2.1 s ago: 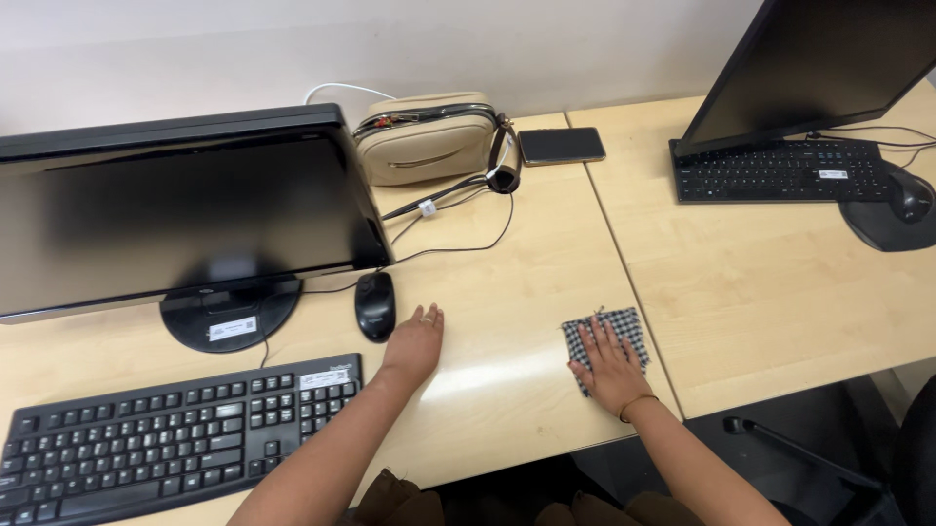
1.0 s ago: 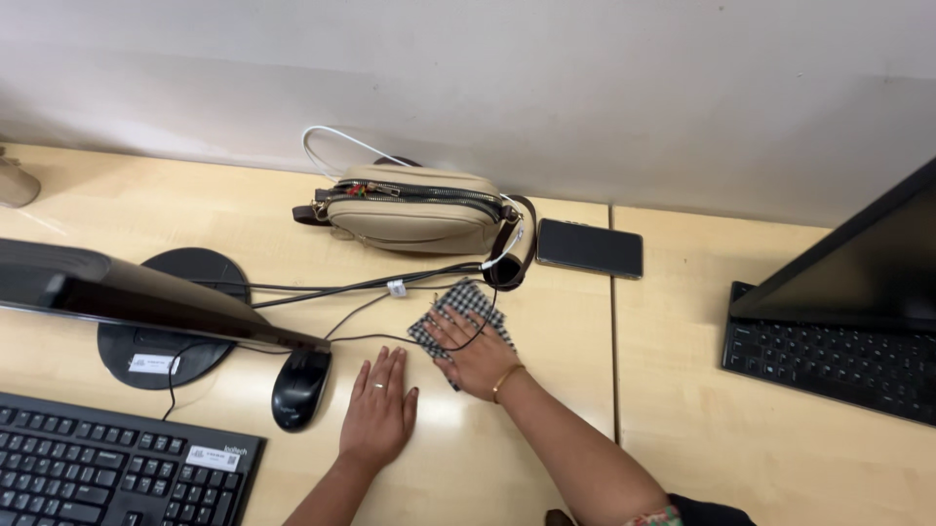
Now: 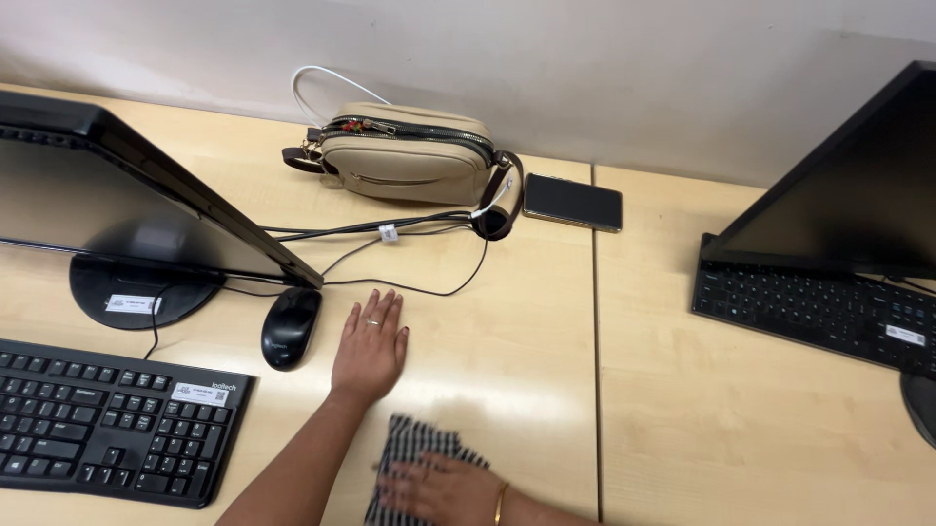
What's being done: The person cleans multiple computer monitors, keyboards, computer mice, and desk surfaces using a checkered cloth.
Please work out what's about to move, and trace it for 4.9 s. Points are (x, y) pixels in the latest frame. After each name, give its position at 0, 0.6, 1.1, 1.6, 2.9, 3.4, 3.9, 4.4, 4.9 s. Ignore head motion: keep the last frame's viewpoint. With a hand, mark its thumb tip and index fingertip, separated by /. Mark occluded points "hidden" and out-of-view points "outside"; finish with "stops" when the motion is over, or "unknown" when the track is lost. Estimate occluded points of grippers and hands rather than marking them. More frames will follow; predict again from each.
black and white checkered cloth: (421, 468) (496, 409) (602, 433) (583, 354) (533, 339) (532, 388) (643, 455) (579, 374) (479, 404)
smartphone: (572, 202) (572, 202) (572, 202) (572, 202) (491, 317) (421, 395) (355, 353) (321, 345) (304, 377)
left hand: (405, 331)/(396, 297) (403, 325)/(399, 292) (399, 334)/(394, 299) (400, 339)/(396, 306) (403, 346)/(400, 314) (433, 393)/(429, 348) (383, 424)/(404, 376) (389, 412)/(406, 366) (434, 363)/(438, 327)
right hand: (421, 521)/(381, 496) (488, 451)/(472, 404) (564, 455)/(573, 404) (548, 368)/(565, 330) (516, 335)/(532, 312) (579, 375)/(568, 362) (691, 466)/(670, 447) (546, 419)/(554, 379) (450, 444)/(446, 394)

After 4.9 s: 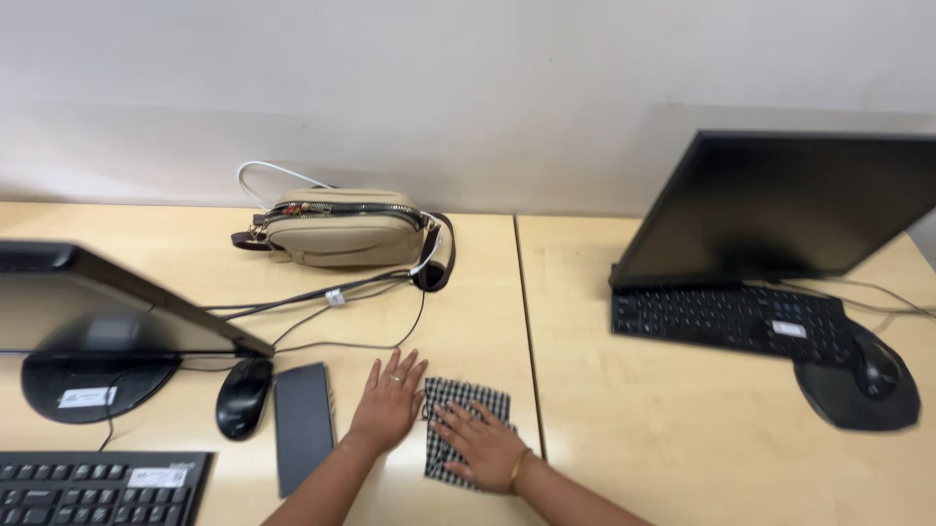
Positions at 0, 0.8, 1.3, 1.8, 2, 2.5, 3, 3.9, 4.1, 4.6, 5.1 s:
black and white checkered cloth: (467, 427) (508, 255) (492, 275) (525, 250) (532, 270) (519, 325) (518, 314) (561, 346) (583, 296) (604, 221) (567, 275)
left hand: (421, 394)/(422, 360) (430, 380)/(428, 351) (431, 381)/(429, 350) (427, 378)/(426, 348) (427, 372)/(425, 344) (427, 363)/(426, 335) (459, 347)/(465, 333) outside outside outside outside/(872, 517)
right hand: (444, 467)/(436, 421) (485, 254)/(492, 230) (469, 280)/(473, 253) (500, 248)/(512, 227) (507, 278)/(517, 252) (496, 346)/(496, 312) (517, 323)/(513, 310) (561, 320)/(571, 322) (582, 263)/(594, 263) (610, 183)/(621, 190) (562, 250)/(566, 254)

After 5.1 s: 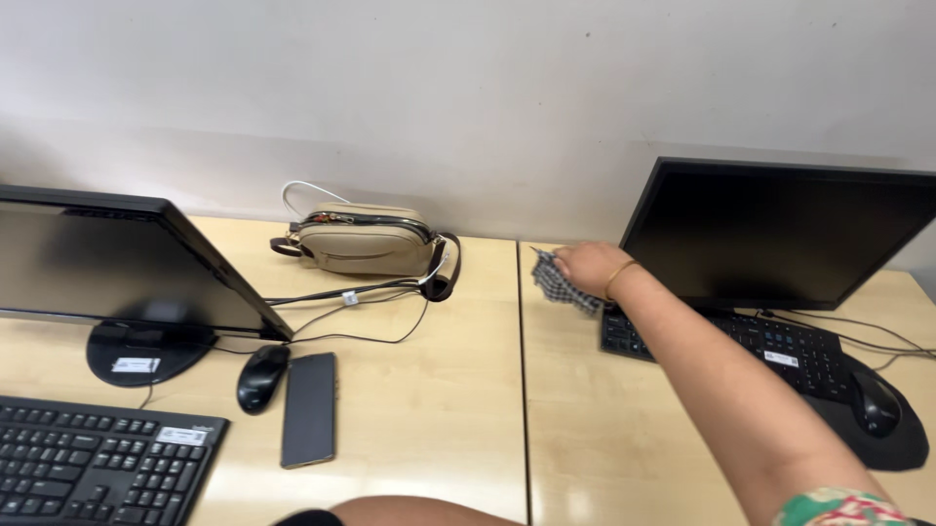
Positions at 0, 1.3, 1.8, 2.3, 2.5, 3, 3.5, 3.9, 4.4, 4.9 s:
black and white checkered cloth: (563, 283) (530, 291) (526, 261) (521, 357) (515, 429) (513, 423) (677, 400) (526, 381) (669, 416) (571, 434)
left hand: (771, 488)/(792, 475) (477, 349)/(467, 323) (475, 346)/(468, 319) (472, 341)/(465, 317) (476, 340)/(468, 314) (471, 375)/(468, 347) stops
right hand: (557, 259)/(564, 265) (509, 307)/(512, 284) (505, 266)/(513, 246) (500, 386)/(497, 352) (500, 458)/(488, 418) (492, 463)/(487, 421) (643, 402)/(662, 374) (501, 400)/(512, 364) (637, 419)/(656, 391) (548, 468)/(547, 426)

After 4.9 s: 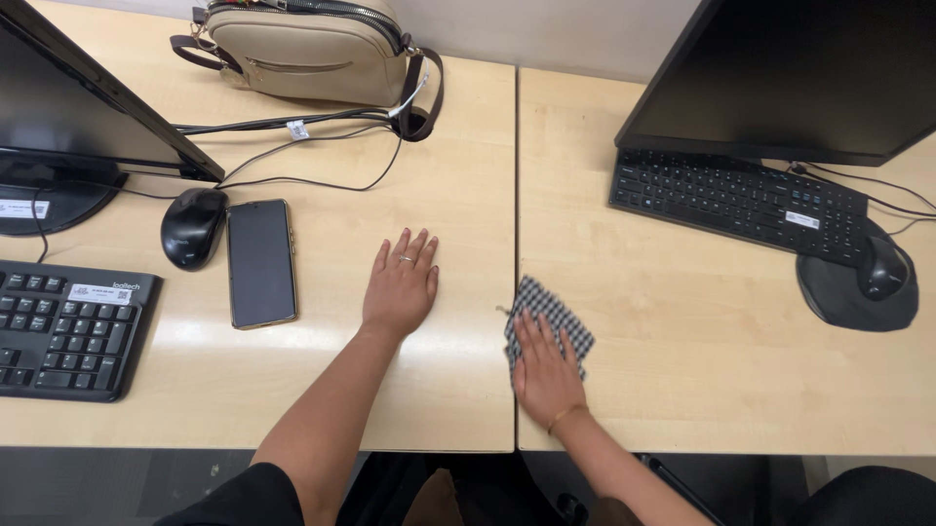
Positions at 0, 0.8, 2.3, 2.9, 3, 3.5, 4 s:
black and white checkered cloth: (547, 329) (539, 351) (660, 325) (674, 364) (737, 388) (534, 261) (740, 320)
left hand: (435, 269)/(433, 238) (430, 275)/(426, 243) (429, 272)/(426, 241) (427, 271)/(425, 241) (427, 272)/(424, 240) (391, 284)/(381, 256) (406, 280)/(390, 252)
right hand: (519, 362)/(521, 320) (513, 382)/(514, 339) (627, 327)/(649, 301) (644, 370)/(668, 340) (710, 375)/(742, 356) (512, 279)/(519, 245) (713, 317)/(734, 294)

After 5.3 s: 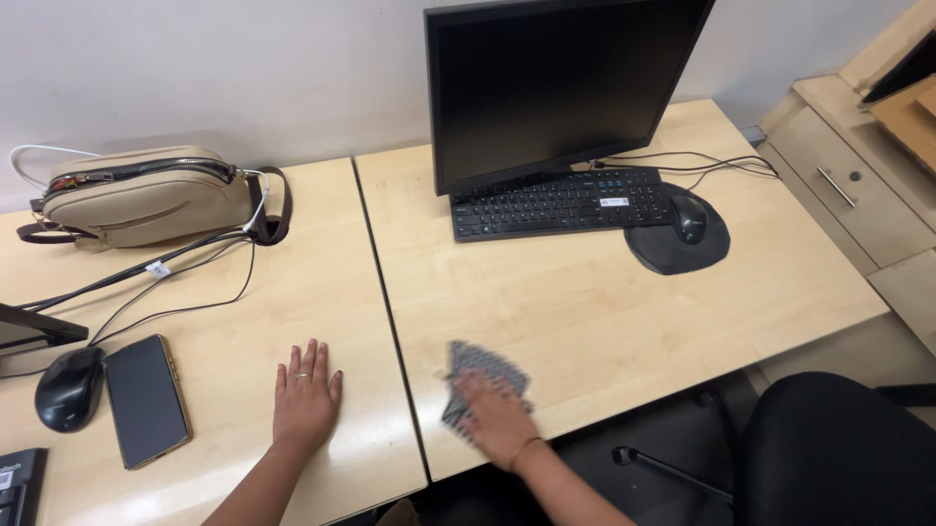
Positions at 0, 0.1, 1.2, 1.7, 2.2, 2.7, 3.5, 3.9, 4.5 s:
black and white checkered cloth: (484, 387) (554, 363) (552, 309) (764, 313) (632, 343) (546, 317) (646, 328) (703, 322) (723, 288)
left hand: (339, 376)/(321, 346) (341, 376)/(323, 347) (450, 330)/(429, 305) (452, 335)/(430, 309) (455, 333)/(432, 307) (454, 335)/(432, 307) (460, 340)/(445, 310) (454, 349)/(433, 320) (571, 304)/(548, 279)
right hand: (467, 419)/(466, 378) (528, 385)/(535, 349) (546, 343)/(532, 307) (738, 319)/(753, 295) (614, 377)/(609, 336) (538, 353)/(525, 310) (623, 343)/(634, 312) (678, 336)/(689, 307) (710, 309)/(710, 279)

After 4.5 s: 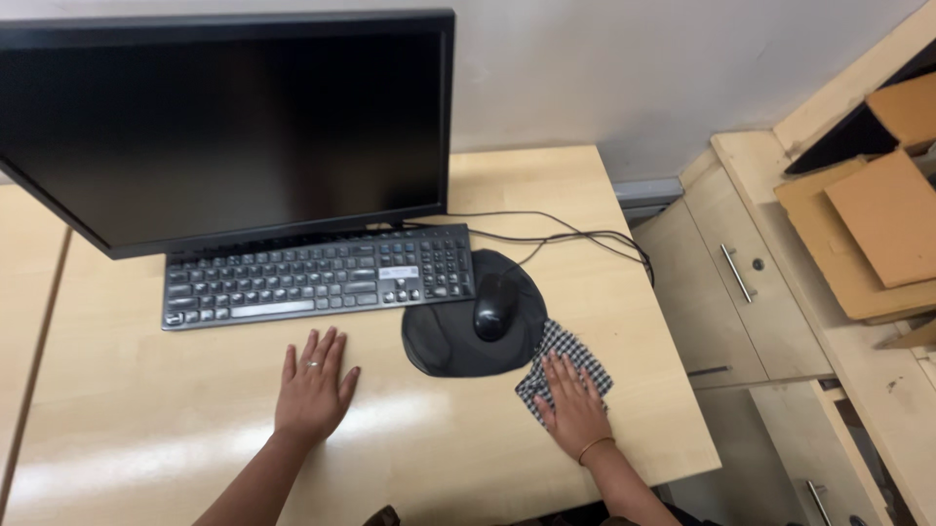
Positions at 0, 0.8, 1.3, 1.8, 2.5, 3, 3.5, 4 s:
black and white checkered cloth: (563, 371) (573, 266) (594, 370) (604, 394) (590, 369) (310, 388) (293, 353) (349, 324)
black wired computer mouse: (494, 305) (494, 305) (494, 305) (483, 289) (471, 350) hidden hidden hidden
left hand: (355, 371)/(339, 334) (367, 376)/(348, 341) (395, 389)/(386, 343) (488, 348)/(471, 326) (464, 330)/(480, 355) (323, 355)/(376, 369) (318, 303)/(359, 323) (343, 289)/(390, 311)
right hand: (541, 395)/(554, 357) (550, 276)/(562, 251) (573, 392)/(576, 360) (598, 394)/(605, 383) (607, 364)/(597, 353) (288, 466)/(252, 415) (268, 401)/(252, 353) (331, 342)/(323, 295)

